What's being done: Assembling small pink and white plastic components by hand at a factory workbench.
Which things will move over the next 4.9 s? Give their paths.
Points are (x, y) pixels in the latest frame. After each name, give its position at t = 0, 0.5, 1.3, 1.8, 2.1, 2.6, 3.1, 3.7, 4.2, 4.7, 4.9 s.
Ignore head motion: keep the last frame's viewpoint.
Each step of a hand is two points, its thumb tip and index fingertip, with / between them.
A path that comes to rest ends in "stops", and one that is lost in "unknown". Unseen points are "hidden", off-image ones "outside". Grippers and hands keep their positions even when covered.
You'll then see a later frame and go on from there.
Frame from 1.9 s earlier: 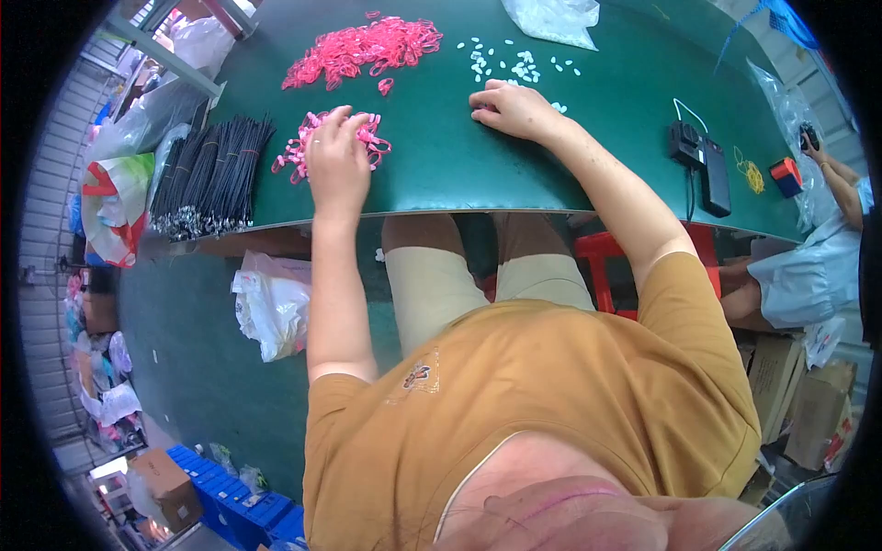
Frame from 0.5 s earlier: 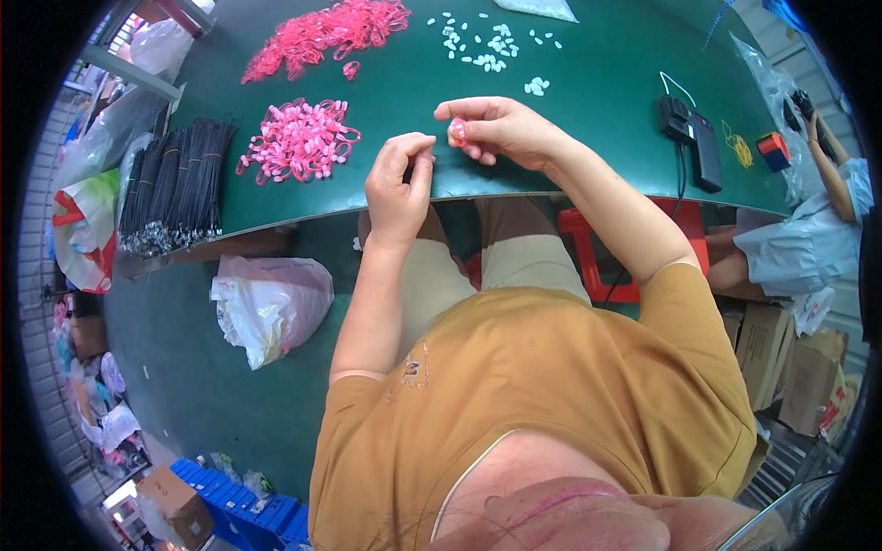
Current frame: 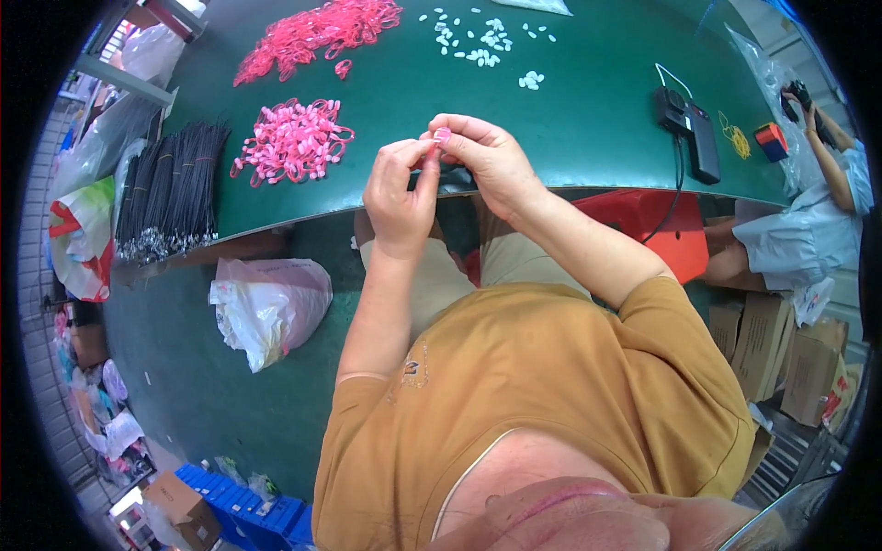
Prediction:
pink plastic loop: (437, 139) (442, 163) stops
right hand: (440, 134)/(427, 126) (523, 91)/(519, 83) (455, 144)/(448, 137) (448, 151)/(443, 145) (450, 155)/(442, 147) (445, 154)/(442, 155) (504, 101)/(503, 97) (507, 91)/(506, 87) (452, 153)/(447, 148) stops

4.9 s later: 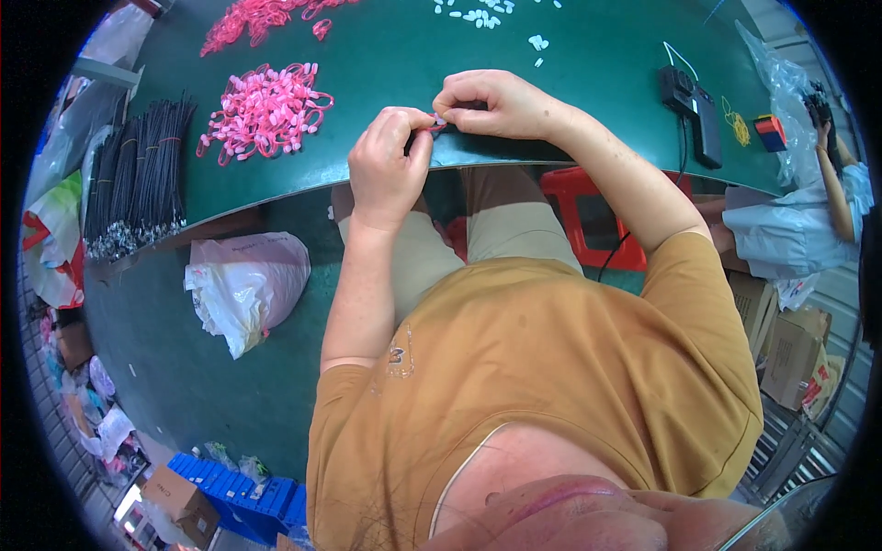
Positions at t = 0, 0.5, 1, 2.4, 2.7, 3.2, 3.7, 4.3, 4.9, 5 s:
right hand: (448, 115)/(443, 114) (444, 130)/(437, 122) (458, 118)/(454, 115) (449, 122)/(441, 118) (449, 127)/(442, 122) (452, 120)/(447, 117) (450, 137)/(443, 126) (445, 125)/(437, 115) (434, 128)/(425, 120) (434, 129)/(424, 122)

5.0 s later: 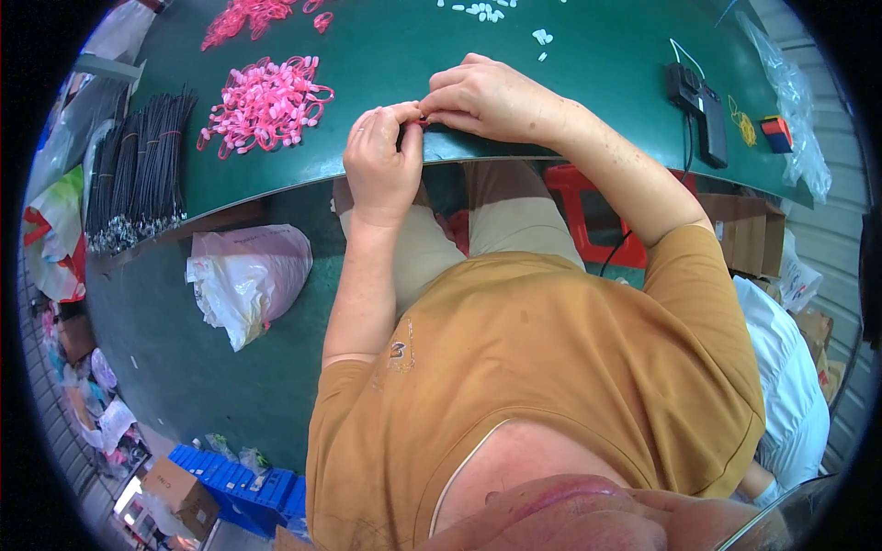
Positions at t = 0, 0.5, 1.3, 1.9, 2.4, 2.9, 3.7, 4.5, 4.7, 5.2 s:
pink plastic loop: (422, 121) (417, 125) (420, 114) (403, 173) (445, 250) (450, 260) hidden hidden hidden hidden
small white plastic cap: hidden hidden hidden (415, 168) (455, 246) (454, 255) hidden hidden hidden hidden
left hand: (413, 118)/(414, 117) (407, 121)/(409, 121) (415, 124)/(418, 124) (400, 171)/(392, 169) (444, 256)/(445, 245) (429, 262)/(445, 267) (195, 140)/(196, 133) (167, 373)/(165, 366) (144, 376)/(160, 351) (147, 132)/(188, 119)
right hand: (435, 122)/(426, 116) (434, 131)/(422, 120) (446, 130)/(431, 124) (440, 190)/(421, 155) (460, 259)/(447, 239) (506, 241)/(496, 232) (532, 237)/(526, 229) (573, 206)/(567, 198) (563, 209)/(558, 203) (535, 196)/(527, 186)

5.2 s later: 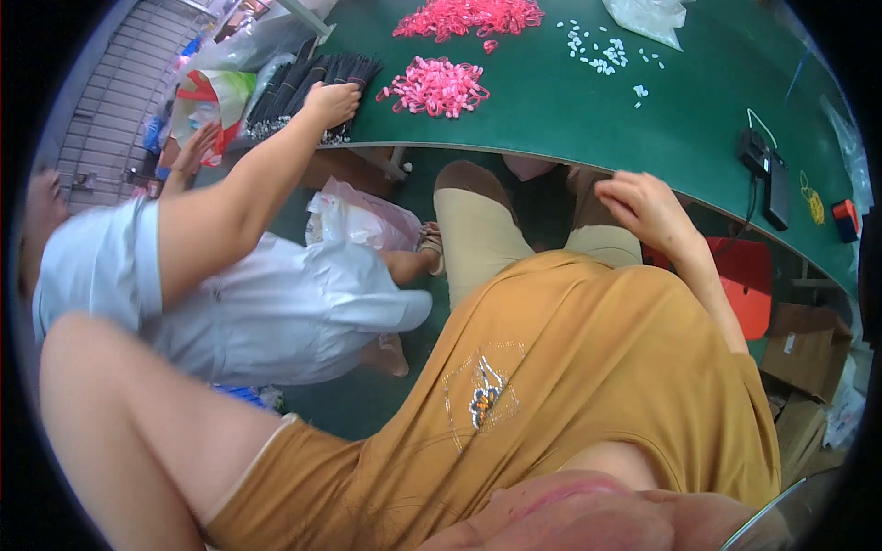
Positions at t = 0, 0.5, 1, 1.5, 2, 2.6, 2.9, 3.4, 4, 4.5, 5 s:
left hand: (322, 80)/(358, 84) outside (409, 40)/(409, 34) (410, 37)/(409, 35) (368, 24)/(374, 22) (425, 86)/(407, 68) (482, 118)/(455, 81) (460, 95)/(450, 83) (521, 30)/(506, 17) (547, 41)/(544, 34) (548, 42)/(547, 38)
right hand: (606, 201)/(601, 193) (496, 91)/(495, 83) (498, 103)/(493, 100) (502, 103)/(496, 99) (501, 102)/(497, 99) (499, 97)/(495, 94) (501, 98)/(497, 95) (501, 99)/(496, 95) (502, 93)/(499, 92) (505, 99)/(504, 98) (506, 101)/(504, 98)

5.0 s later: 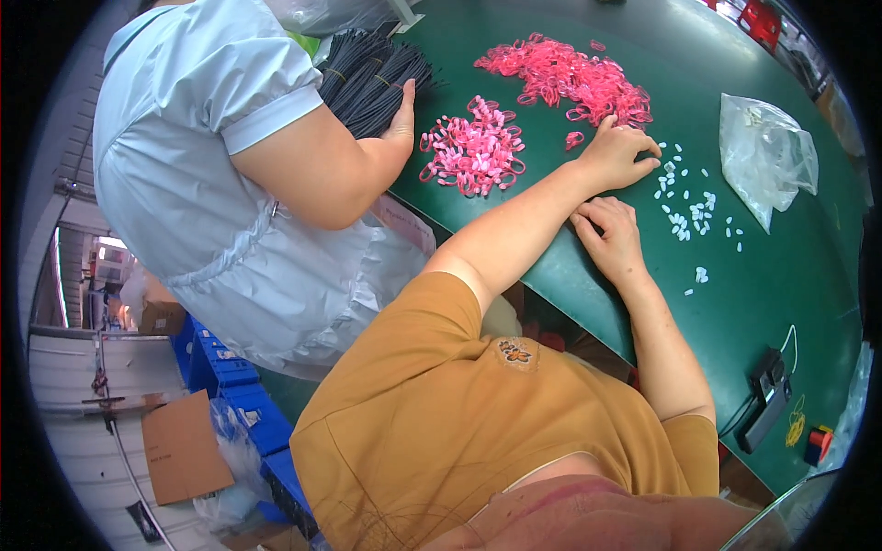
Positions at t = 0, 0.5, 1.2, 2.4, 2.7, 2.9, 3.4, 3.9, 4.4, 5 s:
left hand: (654, 167)/(655, 159) (654, 165)/(655, 157) (656, 171)/(656, 164) (433, 277)/(438, 274) (436, 279)/(441, 276) (436, 287)/(441, 283) (441, 288)/(446, 286) (448, 289)/(454, 287) (451, 290)/(457, 289) (454, 295)/(459, 294)
right hand: (576, 220)/(576, 214) (577, 219)/(577, 211) (578, 220)/(578, 214) (598, 195)/(596, 188) (604, 191)/(601, 181) (605, 189)/(603, 182) (605, 191)/(603, 183) (603, 195)/(600, 187) (601, 196)/(598, 189) (600, 200)/(596, 194)

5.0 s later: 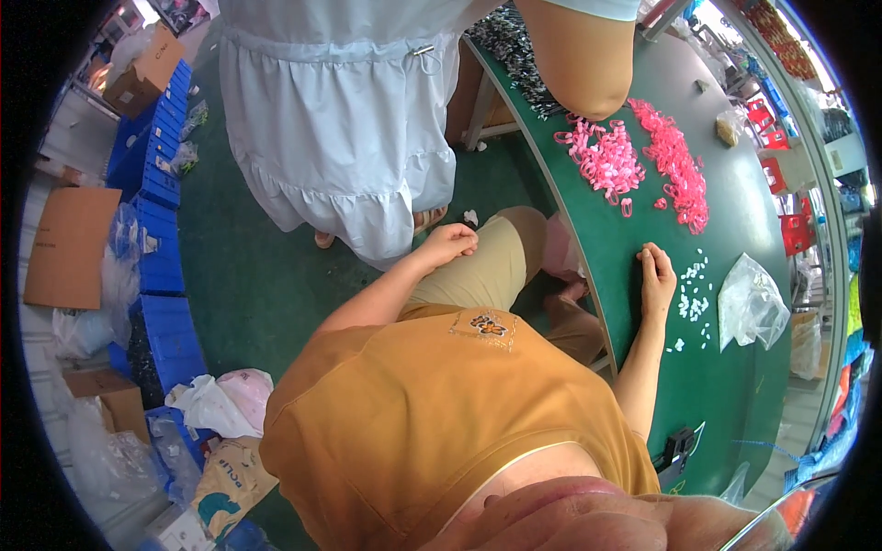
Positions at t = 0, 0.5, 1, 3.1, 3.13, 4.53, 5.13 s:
left hand: (475, 239)/(476, 241) (470, 249)/(470, 245) (464, 242)/(464, 240) (467, 238)/(461, 238) (467, 237)/(461, 237) (464, 311)/(451, 303) (444, 279)/(438, 277)
right hand: (645, 252)/(644, 247) (638, 250)/(639, 247) (634, 254)/(632, 250) (634, 253)/(632, 249) (634, 251)/(631, 248) (635, 237)/(634, 227) (642, 238)/(639, 232)

